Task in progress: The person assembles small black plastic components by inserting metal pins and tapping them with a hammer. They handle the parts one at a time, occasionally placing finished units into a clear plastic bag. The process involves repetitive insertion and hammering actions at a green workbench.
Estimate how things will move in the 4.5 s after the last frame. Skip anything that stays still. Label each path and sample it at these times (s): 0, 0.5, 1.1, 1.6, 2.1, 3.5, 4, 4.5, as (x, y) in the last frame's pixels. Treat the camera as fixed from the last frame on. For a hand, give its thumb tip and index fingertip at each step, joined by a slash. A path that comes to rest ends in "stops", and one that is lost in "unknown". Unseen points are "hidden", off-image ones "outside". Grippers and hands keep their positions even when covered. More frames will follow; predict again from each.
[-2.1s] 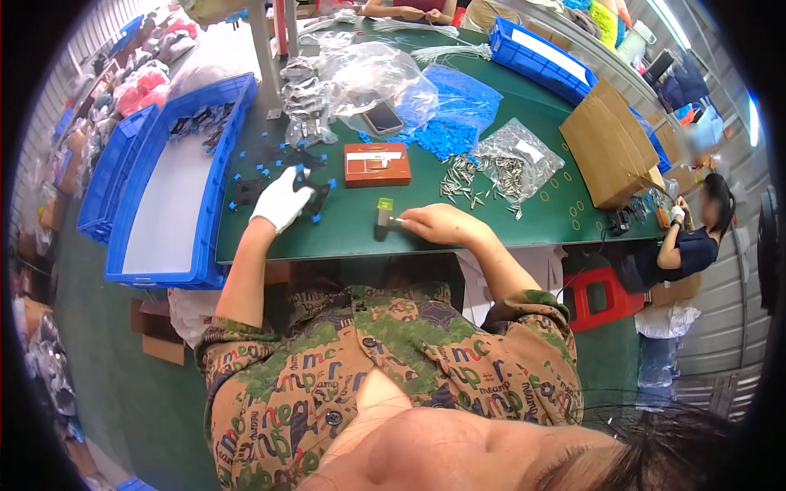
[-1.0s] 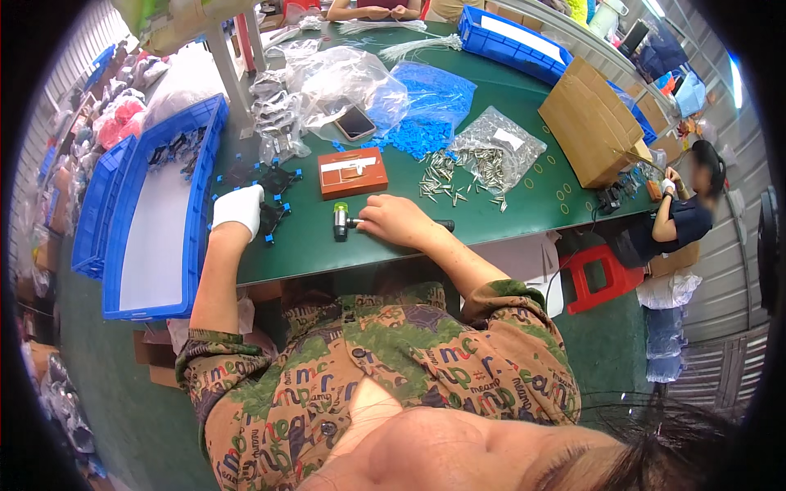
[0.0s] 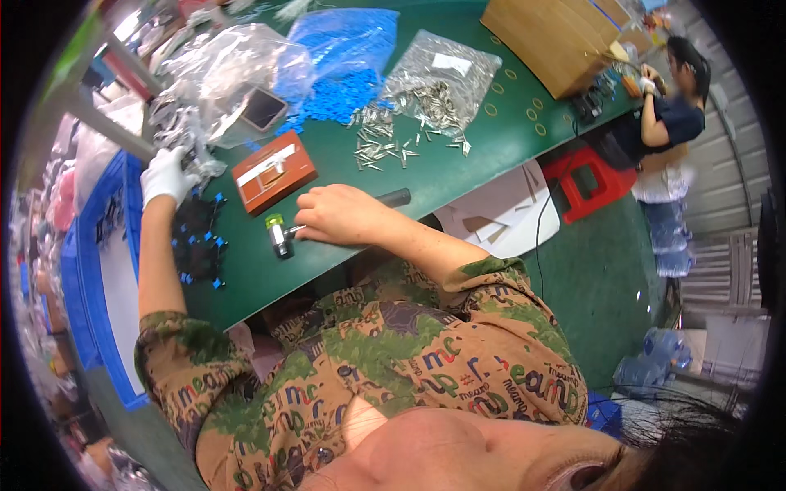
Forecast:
bundle of bagged brackets: (194, 162) (193, 154) (196, 160) (188, 157) (258, 277) (286, 297) (286, 289) (285, 285)
left hand: (190, 179)/(181, 155) (197, 185)/(183, 145) (203, 179)/(184, 156) (183, 167)/(177, 151) (245, 282)/(252, 255) (292, 300)/(270, 263) (302, 290)/(276, 259) (305, 289)/(273, 256)
right hand: (302, 239)/(312, 227) (302, 239)/(313, 226) (301, 235)/(311, 221) (301, 232)/(308, 220) (308, 232)/(303, 225) (303, 289)/(293, 283) stops

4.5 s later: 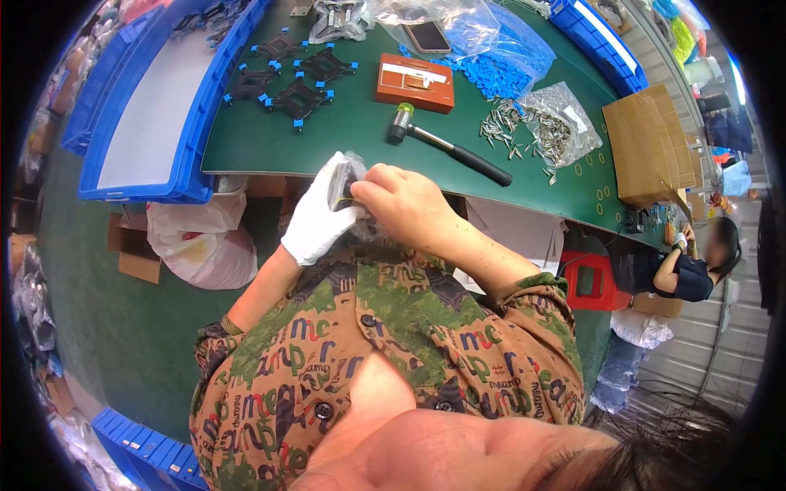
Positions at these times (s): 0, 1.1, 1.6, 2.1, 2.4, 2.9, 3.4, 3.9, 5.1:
bundle of bagged brackets: (350, 190) (354, 189) (349, 232) (353, 220) (355, 224) (323, 170) (354, 126) (350, 135) (354, 136)
yellow rubber band: (345, 199) (354, 191) (345, 225) (355, 220) (356, 191) (363, 212) hidden hidden hidden
left hand: (362, 209)/(346, 158) (350, 201)/(327, 145) (348, 235)/(339, 186) (354, 227)/(353, 206) (352, 226)/(351, 200) (316, 180)/(324, 160) (343, 139)/(356, 119) (348, 161)/(365, 141) (340, 184)/(342, 176)
right hand: (368, 208)/(360, 195) (376, 205)/(374, 204) (360, 232)/(348, 237) (368, 221)/(353, 223) (369, 202)/(351, 199) (369, 257)/(354, 249) (457, 206)/(452, 191) (572, 178)/(593, 166) (383, 172)/(382, 154)

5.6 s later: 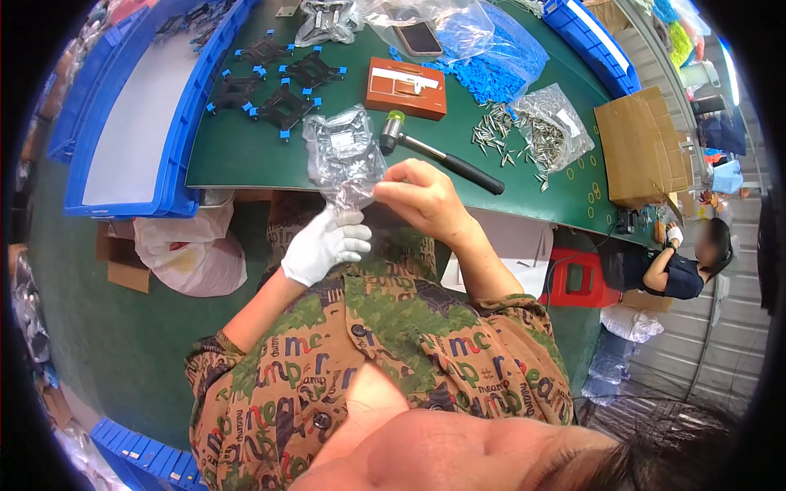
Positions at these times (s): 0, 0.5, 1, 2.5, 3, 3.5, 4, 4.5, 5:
black X-shaped bracket: (349, 200) (360, 219) (345, 205) (365, 217) (374, 231) (381, 233) (381, 235) (376, 230) (372, 231)
small clear plastic bag: (349, 196) (360, 224) (489, 82) hidden hidden hidden hidden hidden hidden
metal pin: hidden hidden hidden hidden hidden hidden (450, 140) (446, 146) (374, 210)
left hand: (329, 207)/(358, 215) (355, 218)/(361, 207) (328, 204)/(336, 184) (352, 209)/(366, 200) (364, 220)/(378, 212) (370, 221)/(381, 219) (372, 222)/(384, 217) (366, 219)/(378, 212) (370, 220)/(371, 212)
right hand: (384, 204)/(378, 194) (387, 230)/(397, 205) (500, 97)/(505, 95) (492, 149)/(489, 143) (475, 147)/(475, 147) (472, 144)/(471, 140) (460, 144)/(456, 139) (450, 144)/(447, 137) (386, 220)/(382, 216)

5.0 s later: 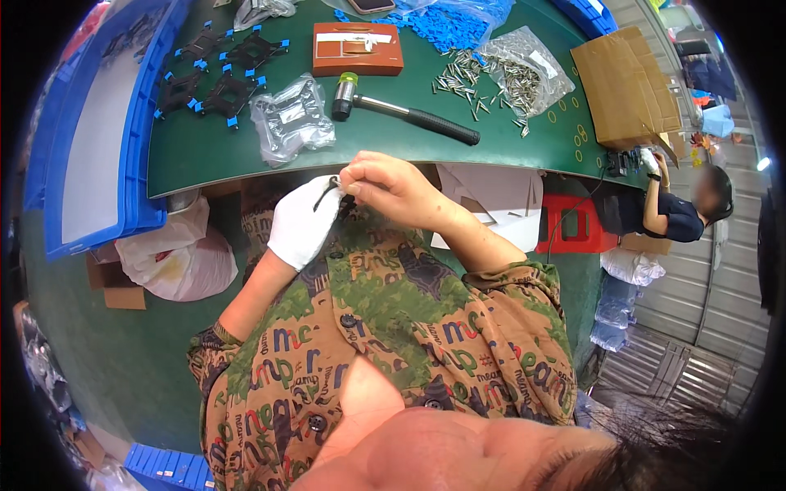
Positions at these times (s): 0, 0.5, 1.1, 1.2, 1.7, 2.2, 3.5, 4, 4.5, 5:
black X-shaped bracket: (341, 204) (329, 213) (339, 227) (339, 226) (339, 232) (334, 237) (335, 243) (348, 244) stops
metal pin: (336, 182) (323, 187) (333, 207) (332, 204) (332, 210) (327, 210) (334, 206) (338, 210) (344, 214) hidden
small blue plastic cap: hidden hidden hidden hidden hidden hidden (438, 39) (339, 213) (350, 204) (348, 213)
left hand: (336, 193)/(338, 184) (323, 206)/(336, 203) (331, 217)/(340, 227) (332, 215)/(339, 225) (334, 220)/(340, 232) (330, 219)/(336, 229) (336, 217)/(341, 230) (341, 224)/(346, 235) (345, 224)/(348, 234) (349, 229)/(350, 237)
right hand: (350, 191)/(346, 187) (345, 191)/(332, 174) (340, 202)/(334, 195) (342, 203)/(332, 192) (339, 208)/(330, 198) (336, 207)/(327, 198) (438, 45)/(434, 41) (347, 219)/(343, 210) (357, 209)/(362, 209) (358, 222)/(367, 219)

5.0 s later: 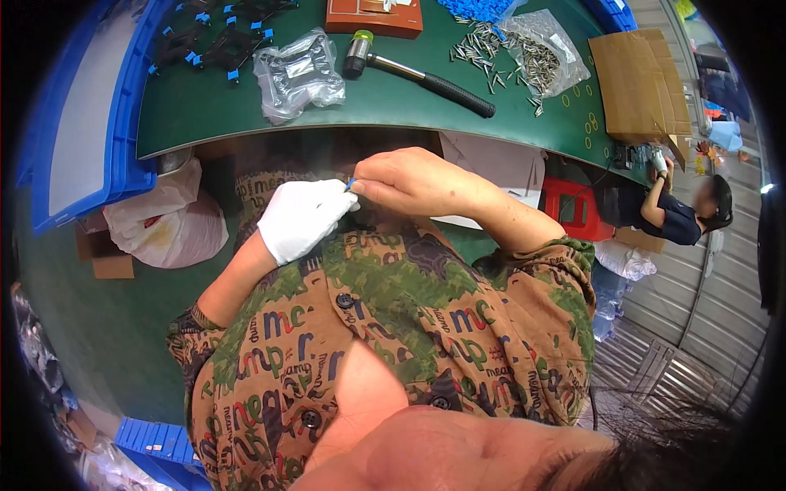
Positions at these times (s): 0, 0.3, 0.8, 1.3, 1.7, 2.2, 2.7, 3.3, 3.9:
black X-shaped bracket: (348, 216) (349, 219) (349, 227) (313, 170) (326, 159) (340, 154) (348, 166) (338, 178) (341, 198)
small blue plastic cap: (350, 183) (351, 187) (350, 199) hidden hidden hidden hidden hidden hidden
metal pin: hidden hidden hidden hidden (455, 53) (410, 82) (341, 137) (329, 148) (332, 173)
left hand: (349, 200)/(350, 207) (347, 211)/(349, 212) (352, 205)/(353, 221) (304, 178)/(316, 154) (315, 162)/(320, 129) (324, 153)/(337, 140) (341, 155)/(343, 152) (329, 171)/(340, 162) (331, 183)/(345, 188)
right hand: (360, 193)/(369, 190) (359, 197)/(376, 193) (356, 204)/(376, 214) (429, 111)/(432, 104) (463, 65)/(458, 59) (451, 56)/(446, 51) (356, 145)/(350, 143) (351, 154)/(336, 135) (348, 171)/(333, 160)

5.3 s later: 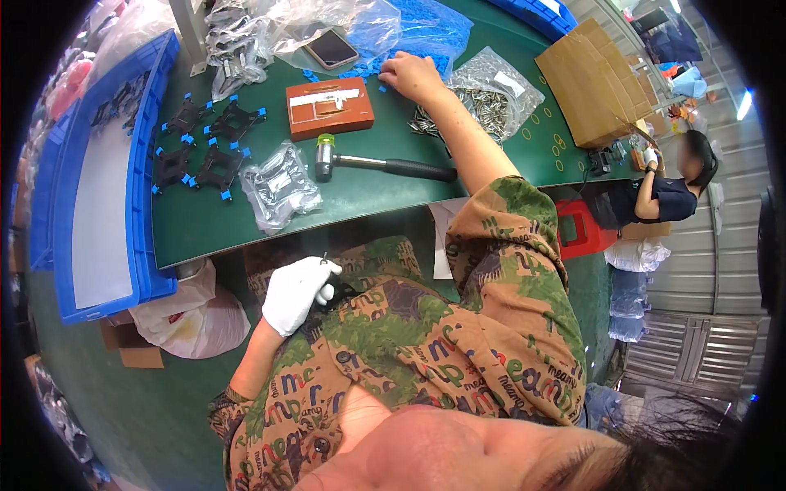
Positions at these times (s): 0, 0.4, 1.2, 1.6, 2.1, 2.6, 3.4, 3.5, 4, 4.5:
black X-shaped bracket: (332, 292) (331, 291) (343, 290) (348, 297) (352, 299) (356, 299) (355, 306) (352, 307) (285, 264) (315, 261)
metal pin: (325, 257) (326, 255) hidden hidden (351, 273) hidden hidden hidden hidden hidden
small blue plastic cap: hidden (384, 66) (337, 265) (345, 271) (352, 263) (353, 273) (352, 283) (350, 287) (308, 277) (331, 290)
left hand: (325, 268)/(336, 271) (325, 266)/(335, 272) (338, 273)/(342, 284) (347, 283)/(341, 299) (351, 288)/(352, 290) (353, 290)/(345, 296) (356, 295)/(348, 302) (350, 292)/(349, 304) (273, 277)/(273, 228) (299, 255)/(312, 237)
right hand: (383, 75)/(385, 73) (384, 70)/(387, 66) (342, 273)/(335, 262) (349, 283)/(348, 270) (359, 273)/(361, 268) (360, 277)/(370, 274) (358, 290)/(385, 289) (353, 291)/(382, 295) (434, 146)/(433, 138) (452, 156)/(446, 150)

